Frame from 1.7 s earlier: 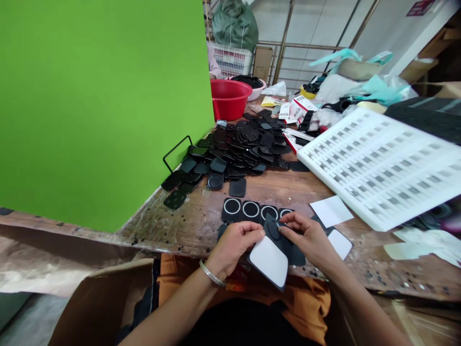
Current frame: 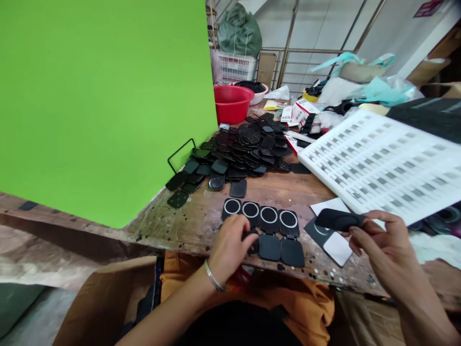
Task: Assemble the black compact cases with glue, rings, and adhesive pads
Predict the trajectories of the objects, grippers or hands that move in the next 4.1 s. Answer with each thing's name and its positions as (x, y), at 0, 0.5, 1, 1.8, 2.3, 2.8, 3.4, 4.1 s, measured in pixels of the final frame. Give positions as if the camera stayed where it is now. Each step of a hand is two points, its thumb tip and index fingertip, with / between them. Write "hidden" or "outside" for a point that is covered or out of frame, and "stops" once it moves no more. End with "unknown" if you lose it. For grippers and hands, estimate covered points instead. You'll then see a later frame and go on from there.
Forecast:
black hinged case with ring: (230, 213) (220, 215) (227, 243) (230, 266) (231, 266) (232, 265) (235, 264) (240, 254)
black adhesive pad with embossed circle: (339, 220) (277, 221) (257, 234) (256, 246) (257, 247) (257, 246) (257, 244) (257, 233)
left hand: (256, 238)/(251, 233) (221, 230)/(214, 208) (229, 237)/(233, 239) (242, 256)/(252, 246) (244, 256)/(253, 247) (245, 253)/(253, 246) (246, 249)/(253, 243) (246, 240)/(252, 231)
right hand: (352, 231)/(366, 217) (284, 224)/(292, 211) (263, 225)/(267, 232) (260, 236)/(268, 245) (259, 236)/(269, 246) (260, 236)/(269, 245) (262, 234)/(267, 243) (273, 224)/(286, 213)

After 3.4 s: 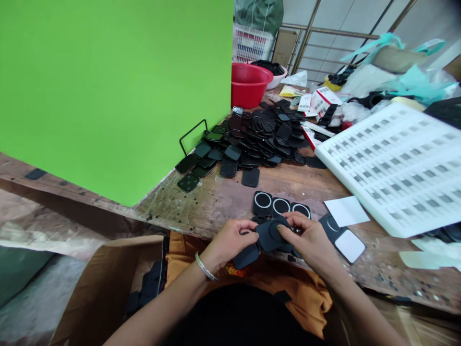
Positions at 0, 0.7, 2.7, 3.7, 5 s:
black hinged case with ring: (251, 252) (256, 242) hidden hidden hidden
black adhesive pad with embossed circle: (273, 234) (273, 223) hidden hidden hidden
black adhesive pad with embossed circle: (331, 226) (331, 226) (331, 226) (337, 223) (317, 243)
white backing sheet with dark border: (346, 210) (346, 210) (354, 204) (358, 211) (358, 211)
left hand: (262, 238)/(267, 232) (262, 229)/(267, 221) unknown
right hand: (280, 225)/(284, 234) (292, 216)/(306, 206) (347, 215)/(345, 219) (352, 232)/(360, 232) (339, 239)/(335, 231)

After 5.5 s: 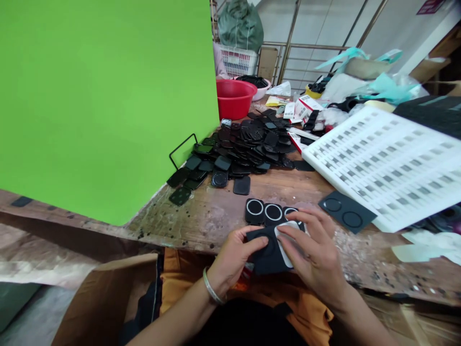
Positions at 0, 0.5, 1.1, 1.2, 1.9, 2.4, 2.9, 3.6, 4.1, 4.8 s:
black hinged case with ring and perforated flap: (254, 211) (254, 211) (254, 211) (254, 211) (257, 214) (233, 218) (237, 248) (236, 264) (234, 274) (237, 272)
black adhesive pad with embossed circle: (264, 250) (270, 261) (280, 268) (285, 286) (324, 220) (291, 220) (262, 232) (259, 243) (259, 250) (261, 249)
white backing sheet with dark border: (284, 245) (279, 232) (287, 246) (283, 242) hidden hidden hidden hidden hidden hidden
left hand: (271, 240)/(269, 231) (272, 239)/(274, 240) (274, 240)/(272, 251) (269, 232)/(266, 243) (269, 238)/(260, 228) (238, 226)/(230, 203) (245, 250)/(255, 229) (239, 264)/(256, 232) (241, 272)/(260, 241) (243, 269)/(263, 240)
right hand: (287, 235)/(281, 228) (280, 243)/(272, 240) (294, 278)/(283, 281) (319, 304)/(315, 309) (336, 225)/(339, 217) (300, 221)/(301, 224) (270, 223)/(273, 228) (265, 233)/(267, 239) (263, 239)/(261, 239) (265, 239)/(274, 246)

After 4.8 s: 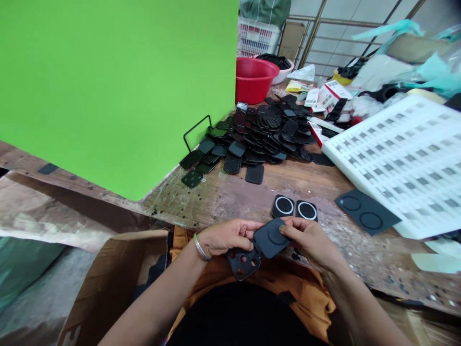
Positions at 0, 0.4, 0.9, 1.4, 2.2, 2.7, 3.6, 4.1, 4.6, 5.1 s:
black hinged case with ring and perforated flap: (250, 257) (251, 257) (251, 257) (253, 249) (258, 251) (260, 252) hidden hidden hidden hidden
black adhesive pad with embossed circle: (272, 237) (273, 237) (273, 236) (270, 228) (274, 226) (275, 229) hidden hidden hidden hidden
black adhesive pad with embossed circle: (351, 203) (351, 203) (351, 203) (351, 203) (351, 203) (351, 203) (351, 203) (351, 200) (295, 183) (247, 198)
black adhesive pad with embossed circle: (374, 219) (374, 219) (374, 219) (374, 219) (374, 219) (374, 219) (374, 219) (374, 217) (310, 206) (244, 225)
white backing sheet with dark border: (365, 211) (365, 211) (365, 211) (365, 211) (365, 211) (365, 211) (365, 211) (363, 208) (305, 195) (246, 213)
left hand: (255, 255)/(275, 229) (257, 255)/(277, 229) (263, 247)/(276, 228) (265, 234)/(272, 215) (271, 233)/(277, 214) (272, 236)/(279, 216) unknown
right hand: (279, 228)/(287, 237) (278, 228)/(286, 237) (280, 227)/(285, 235) (289, 228)/(281, 221) (293, 220)/(302, 214) (292, 221)/(300, 216) (304, 219)/(303, 230) (374, 220)/(395, 224) (312, 214)/(317, 212) (267, 222)/(270, 211)

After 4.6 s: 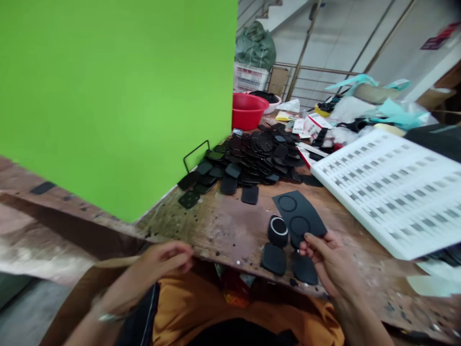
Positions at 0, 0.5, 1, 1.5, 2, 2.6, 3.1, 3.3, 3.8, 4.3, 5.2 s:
black hinged case with ring: (276, 244) (276, 244) (276, 244) (276, 244) (276, 244) (276, 244) (276, 244) (276, 244) (282, 233) (266, 230) (255, 266)
black adhesive pad with embossed circle: (289, 204) (242, 220) (239, 234) (287, 218) (226, 251) (218, 263) (197, 244) (187, 241) (276, 277) (239, 242) (229, 254)
black adhesive pad with embossed circle: (303, 227) (239, 248) (240, 269) (238, 255) (254, 236) (254, 259) (240, 260) (273, 251) (351, 229) (321, 234) (278, 253)
white backing sheet with dark border: (298, 216) (242, 234) (242, 251) (246, 236) (271, 234) (262, 239) (243, 230) (227, 221) outside hidden hidden
left hand: (208, 253)/(208, 245) (236, 233)/(234, 230) (243, 245)/(246, 241) (234, 233)/(235, 233) (251, 232)/(249, 224) (253, 244)/(242, 222) (231, 228)/(220, 218) (215, 217)/(203, 209) (298, 268)/(293, 260) (262, 238)/(260, 222) (264, 252)/(267, 248)
right hand: (306, 235)/(311, 233) (264, 244)/(266, 232) (248, 246)/(243, 245) (303, 213)/(303, 217) (250, 267)/(238, 260) (258, 241)/(256, 243) (260, 279)/(249, 277) unknown

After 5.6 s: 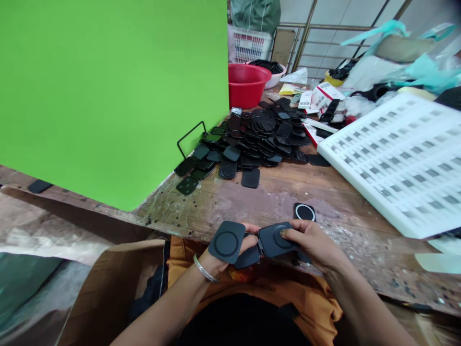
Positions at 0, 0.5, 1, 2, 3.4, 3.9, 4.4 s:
black hinged case with ring: (253, 253) (254, 255) (253, 256) (252, 244) (237, 263) hidden hidden
black adhesive pad with embossed circle: (227, 241) (228, 242) (228, 242) (226, 241) (202, 258) (148, 287) (99, 313)
black adhesive pad with embossed circle: (277, 239) (278, 240) (278, 240) (270, 226) (258, 242) hidden hidden
left hand: (263, 238)/(268, 234) (263, 239)/(269, 234) (264, 239)/(268, 234) (255, 225)/(259, 222) (237, 240)/(239, 232) unknown
right hand: (280, 235)/(280, 238) (281, 235)/(282, 239) (280, 236)/(280, 239) (288, 226)/(287, 211) (284, 217)/(279, 235) (315, 262)/(312, 235) (272, 258)/(274, 240)

